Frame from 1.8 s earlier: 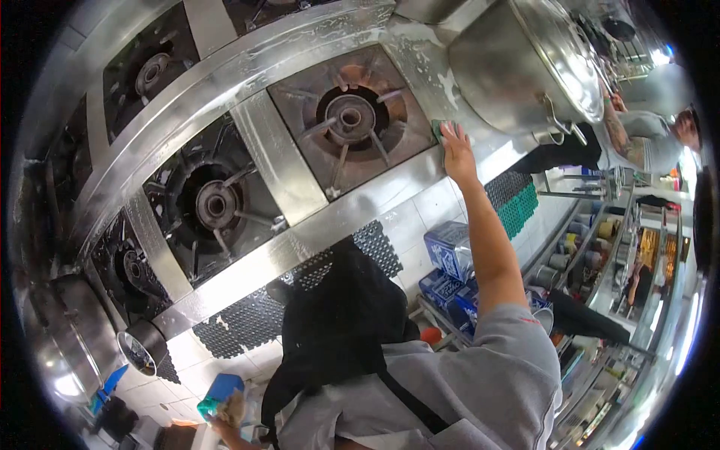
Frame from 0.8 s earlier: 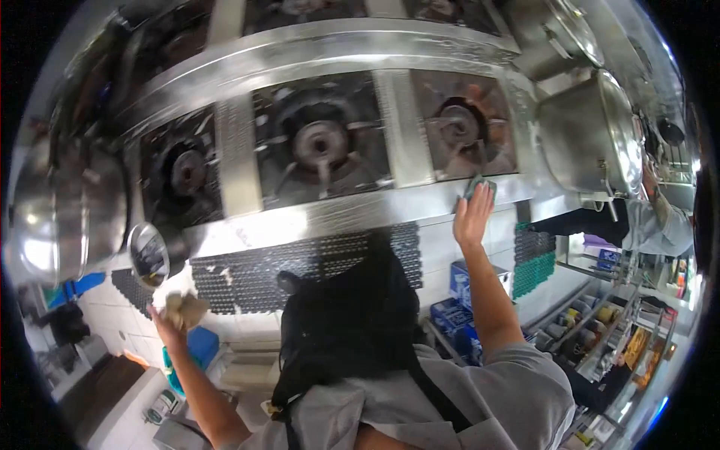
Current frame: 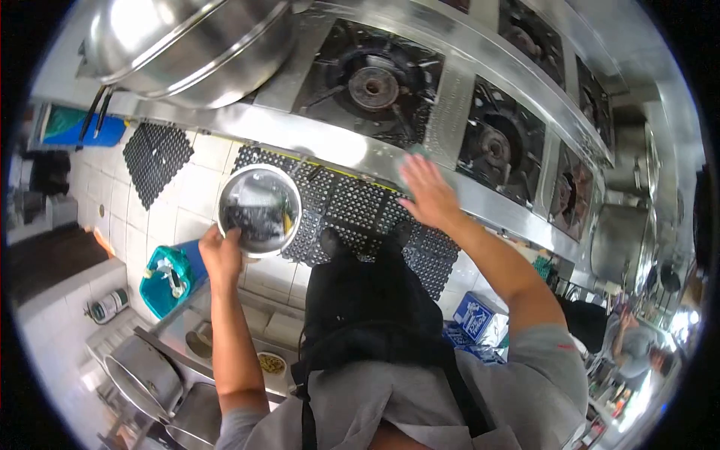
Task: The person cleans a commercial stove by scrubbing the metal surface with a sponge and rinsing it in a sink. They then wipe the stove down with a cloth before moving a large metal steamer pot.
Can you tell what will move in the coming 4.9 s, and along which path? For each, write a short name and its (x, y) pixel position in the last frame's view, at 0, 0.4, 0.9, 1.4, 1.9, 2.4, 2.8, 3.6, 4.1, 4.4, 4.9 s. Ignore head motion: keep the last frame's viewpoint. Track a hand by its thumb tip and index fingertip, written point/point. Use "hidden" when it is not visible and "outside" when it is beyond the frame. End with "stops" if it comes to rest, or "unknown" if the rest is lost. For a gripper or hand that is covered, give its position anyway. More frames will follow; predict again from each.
green scouring sponge: (419, 161) (237, 121) (432, 140) (350, 110) (272, 91) (445, 184) (431, 119) (336, 20) (318, 63) (320, 78) (331, 122)
small steel pot: (259, 210) (235, 290) (223, 260) (210, 226) (194, 229) (190, 223) (226, 194) (237, 214) (211, 233) (197, 233) (208, 219)
left hand: (236, 230)/(237, 223) (221, 310)/(221, 302) (208, 279)/(208, 272) (194, 245)/(192, 234) (177, 247)/(177, 239) (170, 238)/(171, 236) (207, 212)/(207, 204) (216, 232)/(216, 223) (187, 249)/(187, 249) (175, 247)/(176, 245) (181, 235)/(180, 238)
right hand: (404, 197)/(406, 161) (258, 144)/(236, 122) (432, 154)/(440, 132) (355, 19)/(349, 18) (284, 104)/(271, 90) (436, 192)/(450, 176) (422, 140)/(425, 120) (334, 36)/(332, 24) (320, 79)/(324, 74) (301, 103)/(307, 84) (325, 145)/(334, 123)

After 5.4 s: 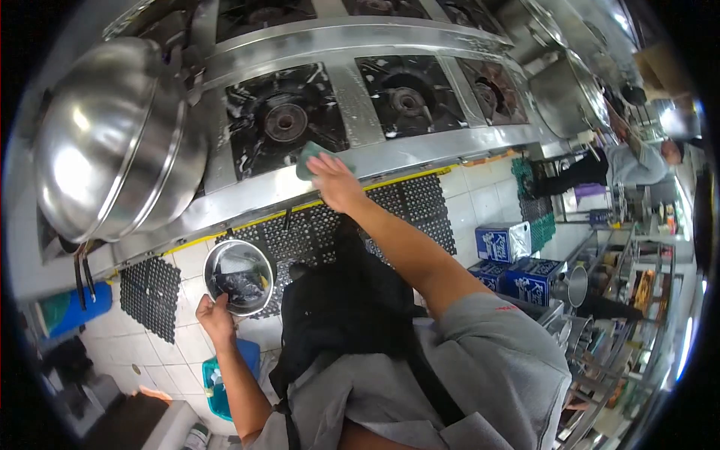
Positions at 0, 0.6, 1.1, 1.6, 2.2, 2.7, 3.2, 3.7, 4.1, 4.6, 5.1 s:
green scouring sponge: (317, 161) (417, 131) (459, 130) (444, 63) (370, 52) (388, 60) (334, 168) (288, 222) (266, 251) (123, 307) (22, 242)
small steel pot: (240, 278) (299, 204) (361, 142) (378, 146) (361, 161) (325, 202) (223, 322) (147, 352) (100, 348) (53, 300) (37, 250)
left hand: (225, 295)/(224, 298) (279, 226)/(278, 221) (343, 157)/(343, 154) (363, 159)/(365, 161) (350, 180)/(347, 175) (314, 224)/(311, 217) (220, 346)/(218, 341) (152, 371)/(151, 370) (105, 364)/(105, 368) (54, 313)/(53, 315) (35, 258)/(33, 260)
right hand: (321, 177)/(315, 160) (423, 146)/(425, 131) (462, 140)/(458, 128) (444, 70)/(442, 65) (383, 63)/(372, 59) (393, 67)/(388, 62) (339, 164)/(337, 165) (286, 237)/(293, 235) (261, 255)/(264, 252) (109, 303)/(110, 299) unknown

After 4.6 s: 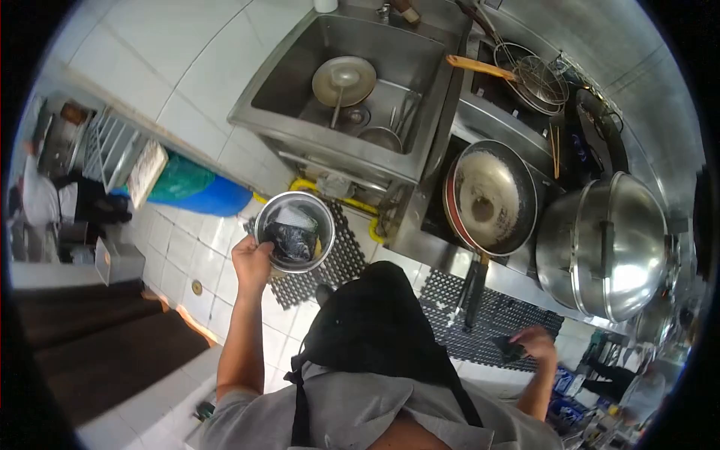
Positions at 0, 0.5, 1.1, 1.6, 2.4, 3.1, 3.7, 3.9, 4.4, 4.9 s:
green scouring sponge: (507, 349) (434, 124) (368, 39) (436, 19) (444, 24) (444, 24) (444, 24) (444, 24) (444, 24) hidden
small steel pot: (295, 232) (324, 123) (366, 43) (434, 20) (442, 27) stops
beige cloth: hidden hidden (330, 56) (414, 33) (371, 24) (307, 48) (256, 93) (253, 89) (255, 90) (255, 102)
left hand: (269, 246)/(267, 251) (296, 125)/(287, 122) (347, 37)/(343, 37) (415, 16)/(415, 21) (372, 10)/(383, 15) (308, 38)/(311, 41) (257, 94)/(257, 92) stops
right hand: (521, 347)/(514, 340) (471, 131)/(449, 118) (363, 85)/(372, 73) (365, 96)/(367, 97) (373, 34)/(374, 36) (360, 1)/(359, 7) (357, 2)/(361, 7) (356, 6)/(363, 6) (364, 25)/(377, 16) (301, 129)/(310, 117)

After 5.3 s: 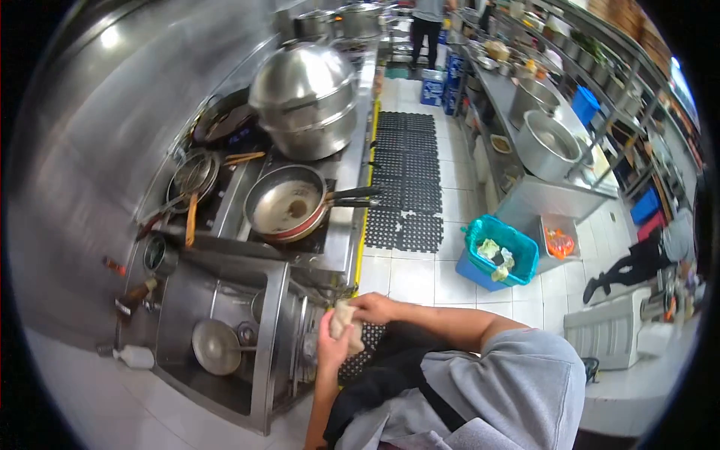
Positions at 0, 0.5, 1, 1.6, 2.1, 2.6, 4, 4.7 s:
beige cloth: (345, 324) (485, 223) (486, 180) (466, 122) (436, 71) (408, 58) (315, 42) (311, 52)
left hand: (345, 325)/(335, 313) (467, 221)/(466, 217) (476, 164)/(473, 169) (466, 120)/(467, 115) (438, 71)/(434, 70) (393, 60)/(392, 61) (407, 59)/(409, 63) (429, 108)/(430, 107)
right hand: (353, 318)/(352, 312) (504, 216)/(504, 221) (503, 186)/(505, 192) (475, 114)/(478, 117) (453, 77)/(449, 83) (411, 51)/(403, 54) (320, 43)/(316, 42) (317, 57)/(309, 55)

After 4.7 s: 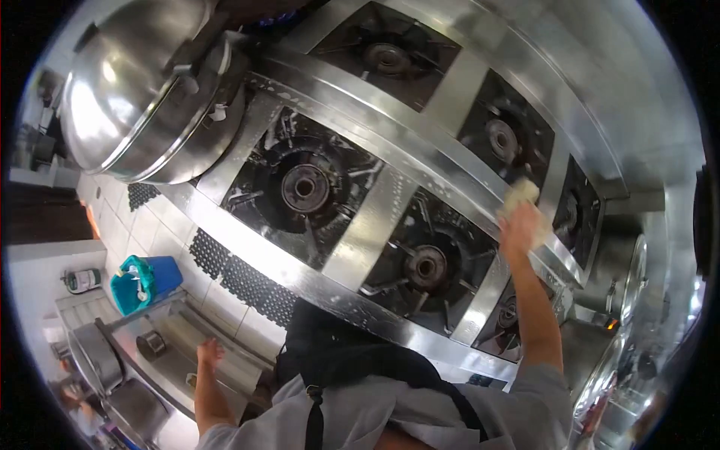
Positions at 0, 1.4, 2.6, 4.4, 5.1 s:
beige cloth: (524, 209) (546, 267) (525, 389) (471, 360) (465, 376)
left hand: (222, 344)/(228, 349) (279, 387)/(283, 386) (259, 345)/(259, 346) (248, 372)/(249, 372) (244, 371)/(244, 369)
right hand: (504, 219)/(519, 202) (542, 275)/(538, 263) (536, 396)/(537, 391) (458, 370)/(469, 360) (462, 381)/(474, 371)

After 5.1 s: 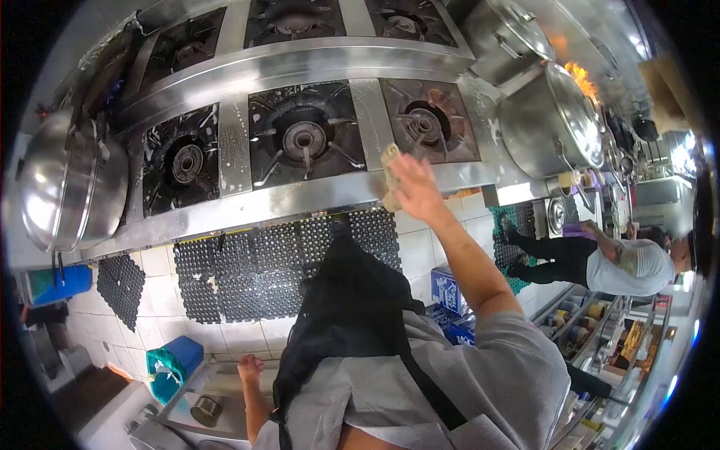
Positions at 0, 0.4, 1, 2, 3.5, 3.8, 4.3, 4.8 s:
beige cloth: (391, 175) (370, 74) (393, 181) (287, 222) (169, 221) (128, 266) (209, 162) (216, 110)
left hand: (252, 352)/(253, 352) (247, 314)/(250, 316) (211, 301)/(213, 301) (206, 336)/(209, 334) (200, 358)/(203, 358) (186, 372)/(188, 371) (188, 344)/(191, 345) (198, 324)/(201, 325)
right hand: (396, 183)/(394, 163) (355, 94)/(357, 78) (368, 203)/(384, 181) (262, 202)/(292, 220) (179, 237)/(175, 208) (140, 266)/(131, 251) (208, 175)/(206, 149) (211, 128)/(213, 109)

